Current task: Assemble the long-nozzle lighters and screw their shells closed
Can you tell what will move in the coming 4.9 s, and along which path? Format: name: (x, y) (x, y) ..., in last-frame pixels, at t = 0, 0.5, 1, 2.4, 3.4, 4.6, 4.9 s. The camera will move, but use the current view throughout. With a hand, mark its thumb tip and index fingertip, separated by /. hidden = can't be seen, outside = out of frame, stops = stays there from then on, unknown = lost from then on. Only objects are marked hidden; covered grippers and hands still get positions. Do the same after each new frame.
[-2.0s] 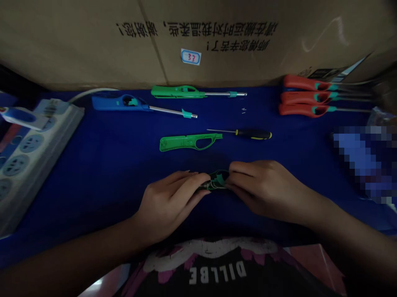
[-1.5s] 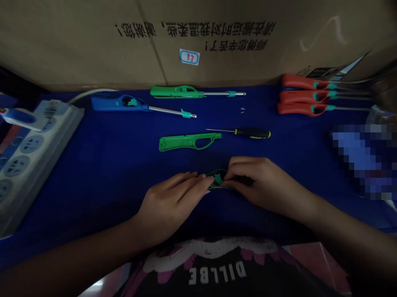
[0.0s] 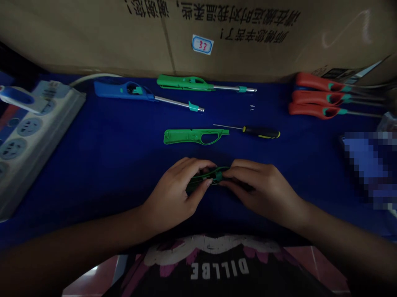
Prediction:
green long-nozzle lighter body: (217, 176) (221, 172) (220, 171) (222, 166) (221, 173) (221, 166) (220, 166)
left hand: (209, 179)/(216, 168) (206, 175)/(218, 165) (208, 171)/(217, 160) (203, 173)/(222, 161) (205, 176)/(224, 167) (207, 175)/(216, 174) (208, 175)/(215, 175)
right hand: (224, 181)/(222, 183) (227, 178)/(225, 162) (227, 179)/(222, 167) (242, 171)/(234, 171) (233, 169)/(229, 169) (225, 173)/(224, 171) (226, 173)/(222, 171)

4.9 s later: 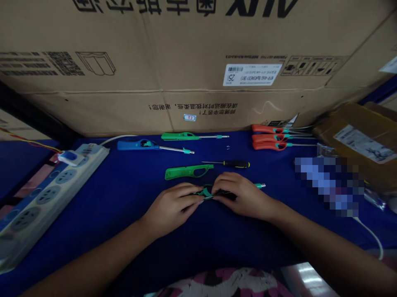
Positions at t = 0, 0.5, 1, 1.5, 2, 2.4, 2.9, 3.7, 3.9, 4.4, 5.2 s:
left hand: (200, 200)/(206, 200) (199, 203)/(208, 200) (199, 201)/(209, 200) (200, 202)/(207, 201) (199, 202)/(208, 200) (198, 200)/(207, 198) (197, 199)/(207, 198) (197, 199)/(207, 198) (197, 200)/(207, 198) (197, 202)/(207, 198) (184, 178)/(188, 170)
right hand: (214, 198)/(211, 197) (214, 195)/(210, 196) (215, 195)/(210, 199) (214, 195)/(209, 199) (229, 195)/(223, 189) (231, 191)/(221, 192) (229, 193)/(219, 189) (223, 190)/(226, 192) (219, 191)/(218, 190) (215, 193)/(212, 196) (221, 173)/(212, 169)

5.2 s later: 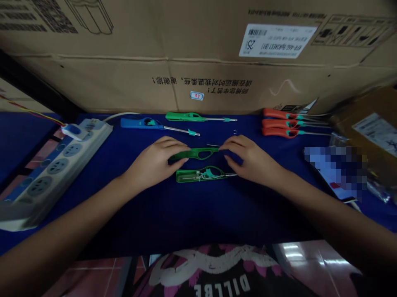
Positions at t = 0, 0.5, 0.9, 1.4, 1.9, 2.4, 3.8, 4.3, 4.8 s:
green lighter shell half: (192, 154) (194, 155) (201, 172) (200, 174) stops
left hand: (188, 159)/(193, 151) (189, 156)/(194, 153) (196, 181)/(202, 168) (193, 180)/(199, 172) (189, 178)/(191, 167) (189, 180)/(193, 169) stops
right hand: (226, 157)/(218, 152) (214, 159)/(205, 143) (214, 181)/(209, 165) (214, 180)/(206, 167) stops

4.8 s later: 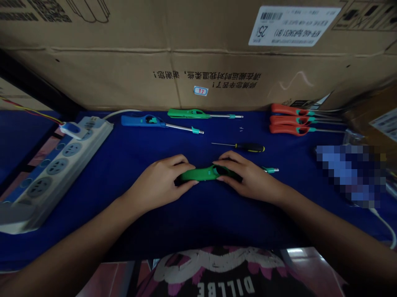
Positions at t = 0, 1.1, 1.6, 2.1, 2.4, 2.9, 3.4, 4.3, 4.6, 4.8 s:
green long-nozzle lighter body: (216, 174) (217, 177) (217, 174) (218, 181) (217, 184) (220, 179) (223, 177) (231, 179) stops
green lighter shell half: (203, 173) (205, 178) (205, 174) (207, 181) (207, 184) (208, 180) (210, 178) (218, 178) stops
black and yellow screwdriver: (241, 146) (241, 146) (241, 146) (241, 146) (241, 146) (241, 146) (241, 146) (242, 145) (242, 138) (254, 135)
left hand: (195, 180)/(196, 171) (199, 183)/(200, 178) (197, 182)/(198, 176) (200, 186)/(201, 182) (209, 190)/(207, 183) (204, 186)/(212, 178) (210, 185)/(204, 190) (203, 184)/(212, 170) (203, 183)/(208, 173) (203, 184)/(207, 174)
right hand: (219, 178)/(211, 165) (223, 183)/(216, 172) (230, 176)/(229, 175) (226, 181)/(226, 179) (218, 188)/(214, 181) (221, 181)/(217, 174) (220, 183)/(218, 170) (245, 149)/(247, 140) (245, 144)/(245, 141) (255, 140)/(258, 138)

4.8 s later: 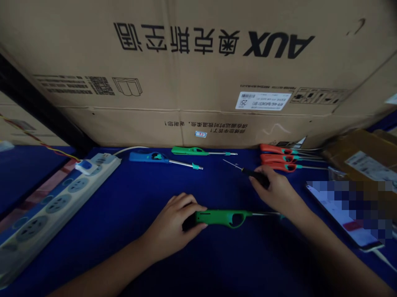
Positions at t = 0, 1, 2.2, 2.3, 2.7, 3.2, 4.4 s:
black and yellow screwdriver: (249, 172) (270, 173) (241, 193) (240, 193) (242, 193) (240, 206) (233, 214)
tiny silver screw: (236, 164) (221, 166) (198, 200) (197, 199) (194, 192) hidden hidden
left hand: (204, 224)/(208, 212) (209, 228)/(212, 206) (197, 201)/(197, 197) (197, 199)/(196, 197) (202, 214)/(196, 178) (214, 233)/(215, 215) (216, 234)/(216, 215)
right hand: (251, 178)/(253, 175) (277, 173)/(273, 167) (250, 182)/(244, 186) (250, 184)/(243, 186) (253, 189)/(251, 185) (239, 207)/(239, 201) (230, 217)/(230, 208)

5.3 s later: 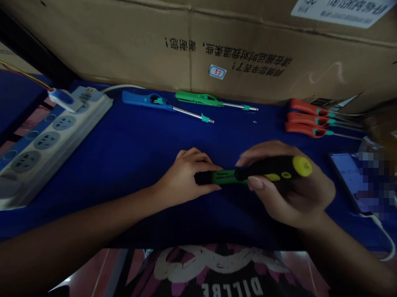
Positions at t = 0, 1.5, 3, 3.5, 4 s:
black and yellow screwdriver: (261, 172) (249, 182) (254, 160) (247, 171) (246, 170)
right hand: (241, 179)/(246, 159) (238, 187)/(234, 153) (264, 161)/(235, 144) (242, 181)/(225, 149) (245, 183)/(227, 144)

